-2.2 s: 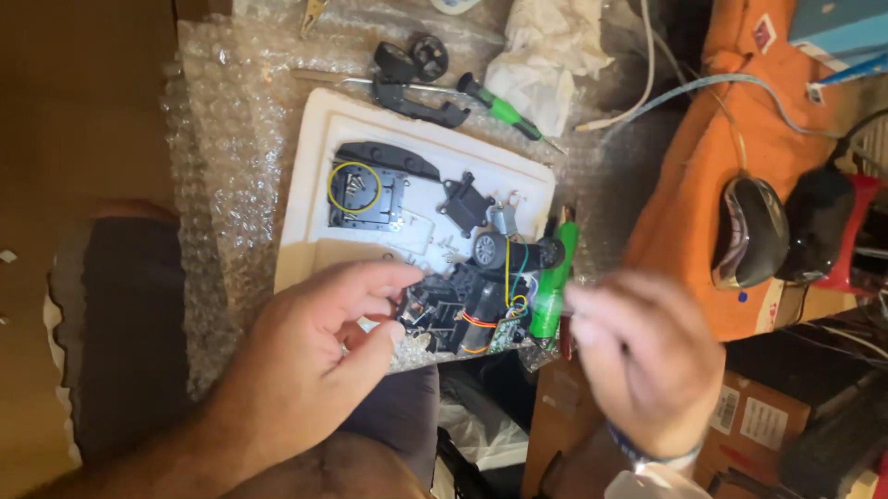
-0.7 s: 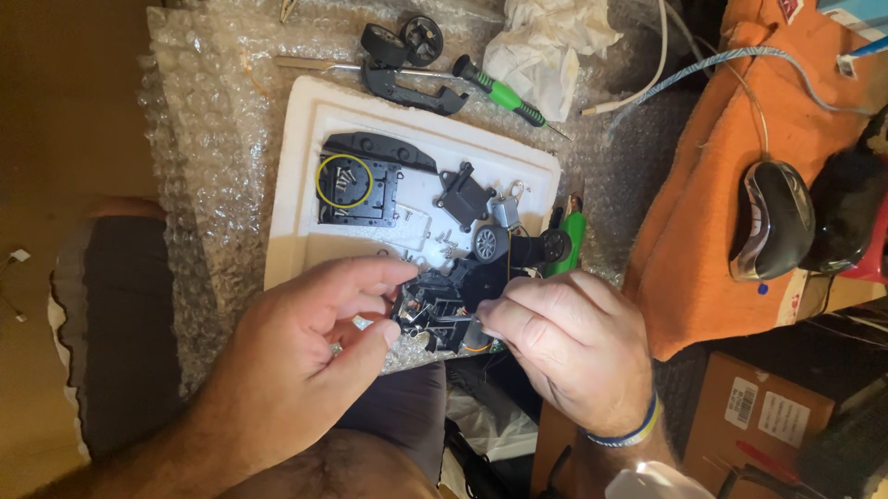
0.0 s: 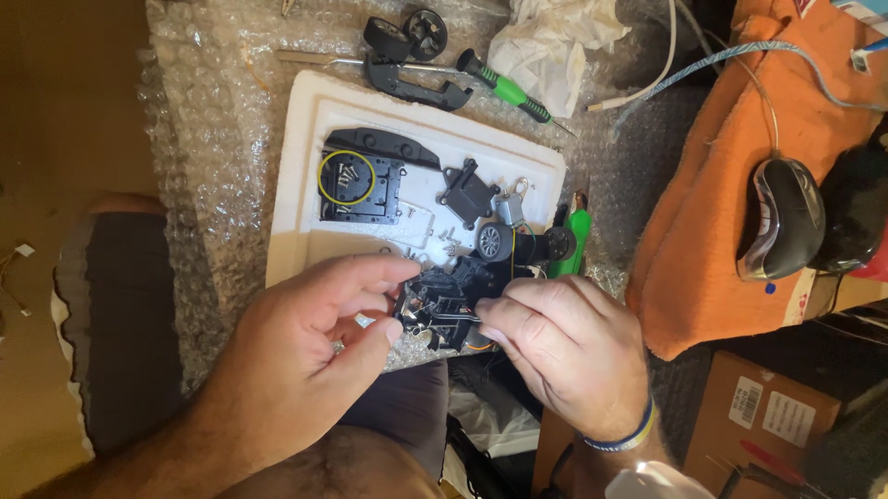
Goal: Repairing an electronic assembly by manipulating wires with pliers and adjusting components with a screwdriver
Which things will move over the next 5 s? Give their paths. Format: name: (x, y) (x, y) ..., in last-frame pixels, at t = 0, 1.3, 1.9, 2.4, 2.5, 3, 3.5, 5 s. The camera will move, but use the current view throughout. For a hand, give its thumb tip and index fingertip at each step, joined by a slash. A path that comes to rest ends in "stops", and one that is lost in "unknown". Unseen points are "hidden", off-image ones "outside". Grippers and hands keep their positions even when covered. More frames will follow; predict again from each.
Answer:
metal tweezers: (465, 317) (477, 318) (471, 320) (463, 320) (464, 320) (466, 332) (459, 335) (439, 380)
left hand: (387, 325)/(414, 269) (387, 326)/(418, 270) (389, 325)/(418, 269) (386, 325)/(420, 268) (386, 325)/(421, 268) (382, 316)/(429, 310) (410, 323)/(416, 330) (404, 334)/(414, 332)
right hand: (485, 325)/(484, 304) (499, 328)/(502, 308) (499, 338)/(498, 318) (491, 338)/(484, 314) (492, 338)/(486, 314) (499, 342)/(494, 326) (484, 345)/(484, 324) (451, 342)/(447, 339)

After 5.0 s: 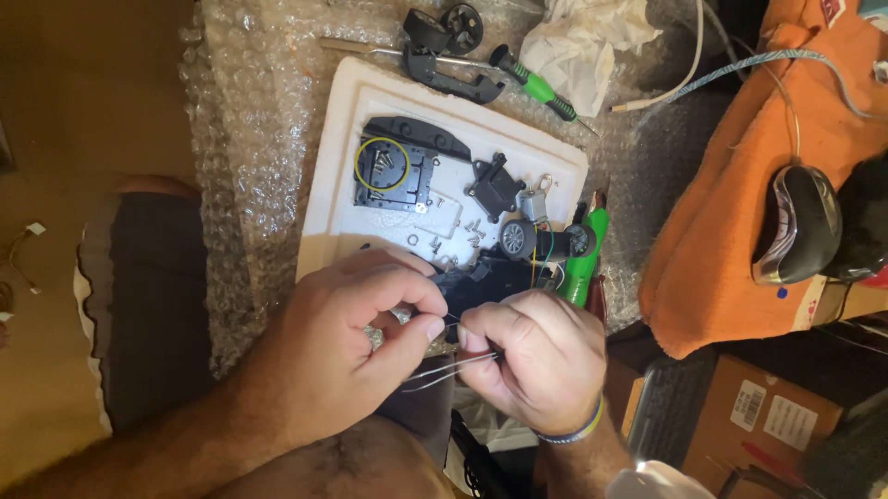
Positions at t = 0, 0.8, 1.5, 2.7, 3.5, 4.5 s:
metal tweezers: (458, 366) (451, 375) (439, 381) (480, 342) (473, 340) (608, 247)
left hand: (426, 320)/(437, 318) (421, 314)/(431, 327) (420, 318)/(420, 335) (409, 321)/(411, 320) (416, 324)/(432, 328) (416, 321)/(422, 334)
right hand: (471, 330)/(466, 327) (453, 338)/(462, 315) (450, 368)/(455, 322) (468, 327)/(472, 312) (464, 339)/(463, 316) (627, 278)/(626, 262)

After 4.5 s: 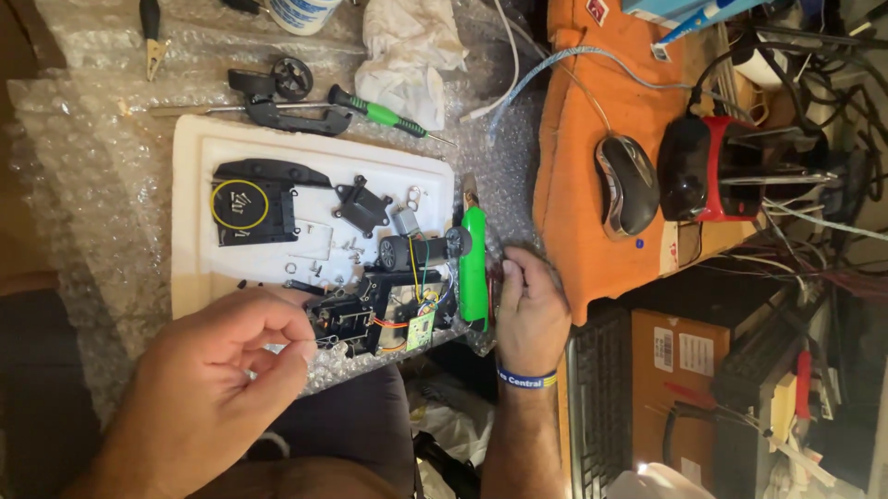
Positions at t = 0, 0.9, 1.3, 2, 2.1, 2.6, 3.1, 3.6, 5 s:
red-handled needle-nose pliers: (495, 288) (510, 313) (537, 367) (437, 339) (429, 338) (434, 335) (412, 336) (414, 336) (421, 303)
small wire spring: (327, 340) (314, 337) (314, 337) (320, 347) (317, 348) (314, 351) (313, 354) (314, 354) (322, 334)
left hand: (300, 350)/(307, 359) (285, 342)/(289, 354) (285, 343)/(289, 355) (287, 353)/(295, 362) (286, 355)/(293, 364) (289, 353)/(288, 363) (293, 351)/(286, 368) (290, 352)/(286, 365) (288, 346)/(286, 321)
right hand: (513, 265)/(510, 252) (518, 341)/(517, 319) (526, 389)/(535, 389) (451, 379)/(445, 344) (444, 377)/(440, 343) (450, 370)/(450, 346) (426, 371)/(427, 345) (427, 372)/(430, 345) (441, 336)/(462, 299)

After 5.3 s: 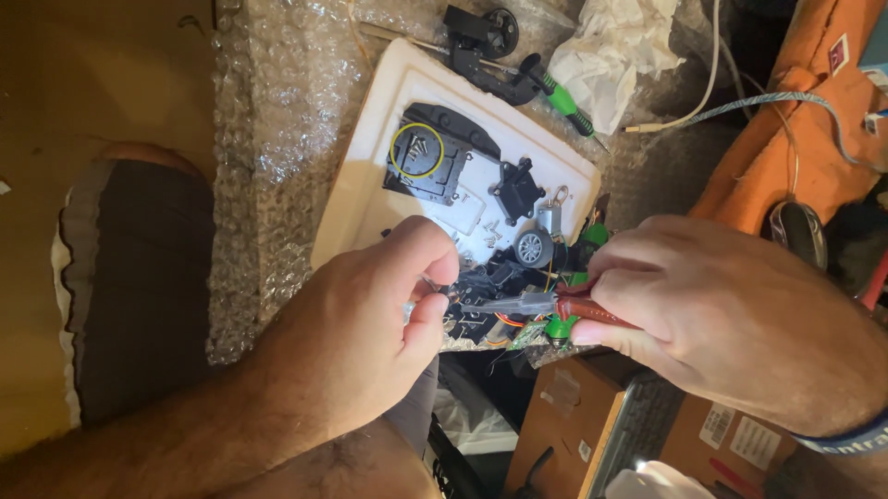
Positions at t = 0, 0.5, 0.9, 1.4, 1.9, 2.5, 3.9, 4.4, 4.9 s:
red-handled needle-nose pliers: (554, 304) (554, 303) (546, 306) (543, 308) (557, 311) (581, 334) (551, 338) (557, 347) (559, 347)
small wire spring: (454, 308) (456, 303) (454, 300) (461, 300) (468, 300) (472, 298) (463, 308) stops
left hand: (421, 309)/(439, 285) (422, 304)/(438, 294) (427, 308)/(435, 286) (414, 301)/(447, 269) (425, 301)/(438, 272) (443, 299)/(441, 273) (428, 300)/(430, 268) stops
right hand: (575, 344)/(613, 317) (574, 347)/(612, 310) (556, 346)/(601, 312) (555, 351)/(606, 316) (577, 357)/(596, 324) (593, 370)/(628, 352) (572, 347)/(593, 342) (582, 364)/(593, 347) (568, 365)/(592, 348)

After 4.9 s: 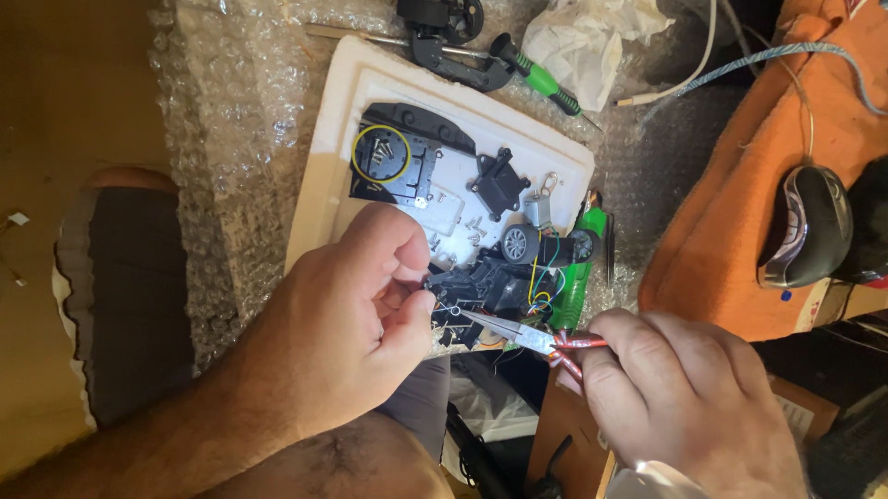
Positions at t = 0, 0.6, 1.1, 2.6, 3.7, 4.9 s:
right hand: (562, 363)/(587, 343) (558, 354)/(583, 337) (565, 343)/(576, 333) (566, 344)/(572, 337) (553, 347)/(569, 334) (560, 348)/(572, 340)

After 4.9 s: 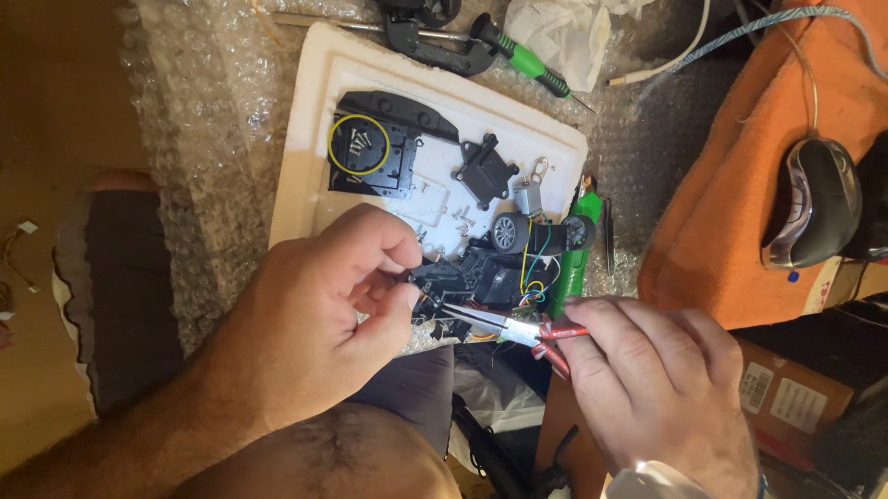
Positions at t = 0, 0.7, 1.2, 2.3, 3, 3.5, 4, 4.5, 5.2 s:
red-handled needle-nose pliers: (537, 334) (533, 341) (532, 333) (525, 345) (549, 345) (553, 347) (547, 349) (515, 352) (532, 357)
left hand: (401, 295)/(400, 279) (402, 295)/(405, 279) (403, 296)/(405, 276) (401, 292)/(408, 278) (410, 303)/(417, 278) (412, 295)/(419, 291) (417, 296)/(409, 280) (411, 301)/(402, 278) (412, 302)/(408, 289)
right hand: (552, 338)/(564, 329) (542, 347)/(560, 332) (555, 335)/(557, 321) (517, 371)/(559, 347) (549, 370)/(570, 349) (557, 361)/(573, 347) (579, 344)/(575, 334) (567, 385)/(560, 350) (572, 363)/(589, 374)

